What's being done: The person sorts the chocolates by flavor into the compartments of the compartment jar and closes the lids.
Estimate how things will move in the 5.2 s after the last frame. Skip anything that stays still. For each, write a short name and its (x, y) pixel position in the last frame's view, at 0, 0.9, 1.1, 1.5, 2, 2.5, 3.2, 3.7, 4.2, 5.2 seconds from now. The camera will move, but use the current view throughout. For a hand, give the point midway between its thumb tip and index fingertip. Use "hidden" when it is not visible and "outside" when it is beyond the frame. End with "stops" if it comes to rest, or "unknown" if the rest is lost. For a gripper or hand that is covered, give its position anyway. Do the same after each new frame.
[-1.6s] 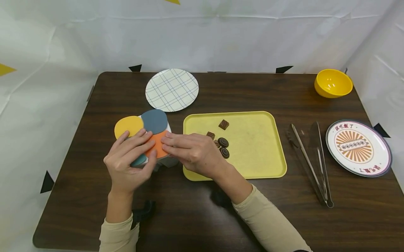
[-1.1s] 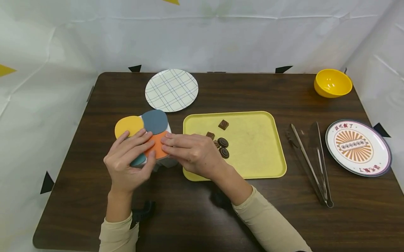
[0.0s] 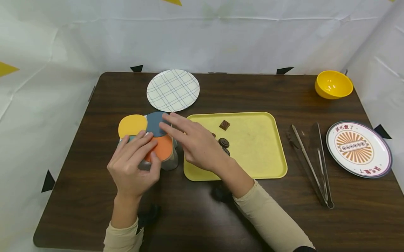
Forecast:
dark blue jar lid: (157, 123) (163, 131) (164, 134) (162, 144) (160, 145) (159, 146) (159, 146) (159, 146) (159, 146) (155, 141)
left hand: (158, 144) (163, 143) (166, 143) (162, 145) (164, 147) (164, 147) (164, 148) (164, 147) (163, 146) (158, 139)
right hand: (173, 133) (172, 136) (171, 140) (169, 147) (169, 147) (169, 147) (170, 147) (171, 146) (169, 147) (163, 137)

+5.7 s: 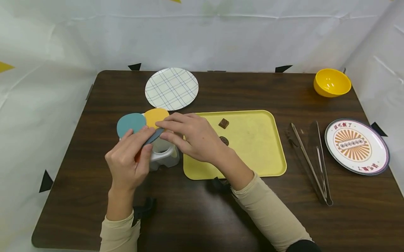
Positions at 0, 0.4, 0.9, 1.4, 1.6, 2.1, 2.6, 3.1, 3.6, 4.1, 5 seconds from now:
metal tongs: (314, 163) (314, 163) (314, 163) (314, 163) (314, 163) (314, 163) (316, 162) (316, 163) (316, 161) (308, 152) (263, 139)
right hand: (163, 132) (163, 132) (173, 138) (226, 130) (257, 128) (304, 132) (306, 138) (306, 138) (306, 136) (298, 129) (246, 125)

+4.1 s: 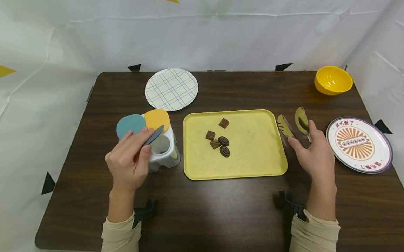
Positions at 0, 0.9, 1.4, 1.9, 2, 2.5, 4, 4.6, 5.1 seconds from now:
metal tongs: (308, 150) (262, 138) (253, 136) (250, 136) (250, 136) (252, 132) (230, 132) (203, 144) (198, 144)
square chocolate: (224, 122) (224, 122) (224, 122) (224, 122) (224, 122) (226, 120) (192, 121) (162, 142) (159, 144)
right hand: (298, 128) (246, 124) (233, 124) (231, 124) (231, 124) (231, 122) (208, 128) (180, 145) (176, 146)

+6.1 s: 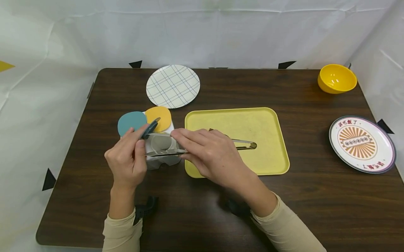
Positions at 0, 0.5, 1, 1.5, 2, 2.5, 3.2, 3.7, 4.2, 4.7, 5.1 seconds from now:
metal tongs: (201, 145) (226, 133) (246, 134) (242, 136) (239, 136) (239, 134) (239, 128) (229, 132) (208, 141) (200, 142) (200, 142)
square chocolate: (211, 134) (211, 134) (211, 134) (211, 134) (212, 131) (212, 129) (208, 119) (191, 125) (171, 139) (164, 142) (163, 143)
right hand: (180, 144) (205, 129) (224, 126) (219, 130) (216, 130) (216, 130) (216, 122) (204, 128) (186, 139) (179, 143) (178, 143)

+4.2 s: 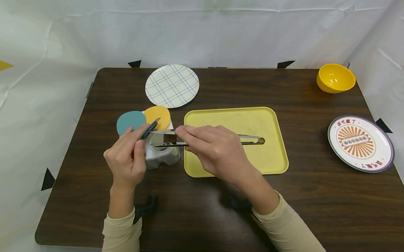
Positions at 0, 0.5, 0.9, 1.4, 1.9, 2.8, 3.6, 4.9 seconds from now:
metal tongs: (207, 140) (199, 142) (199, 142) (198, 142) (200, 143) (251, 147) (249, 149) (247, 139)
square chocolate: (170, 139) (163, 142) (162, 142) (165, 143) hidden hidden hidden hidden
ridged square chocolate: (217, 142) (217, 142) (217, 142) (217, 142) (217, 142) (217, 142) (218, 143) (211, 132)
right hand: (185, 138) (178, 142) (177, 142) (176, 143) (179, 144) (226, 142) (224, 142) (222, 135)

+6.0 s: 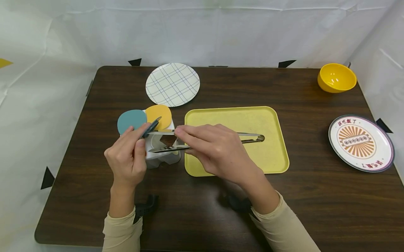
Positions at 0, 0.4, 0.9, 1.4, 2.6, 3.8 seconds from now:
metal tongs: (206, 140) (200, 140) (198, 140) (198, 140) (238, 140) (317, 153)
right hand: (184, 142) (180, 142) (178, 144) (179, 143) (216, 135) (304, 129)

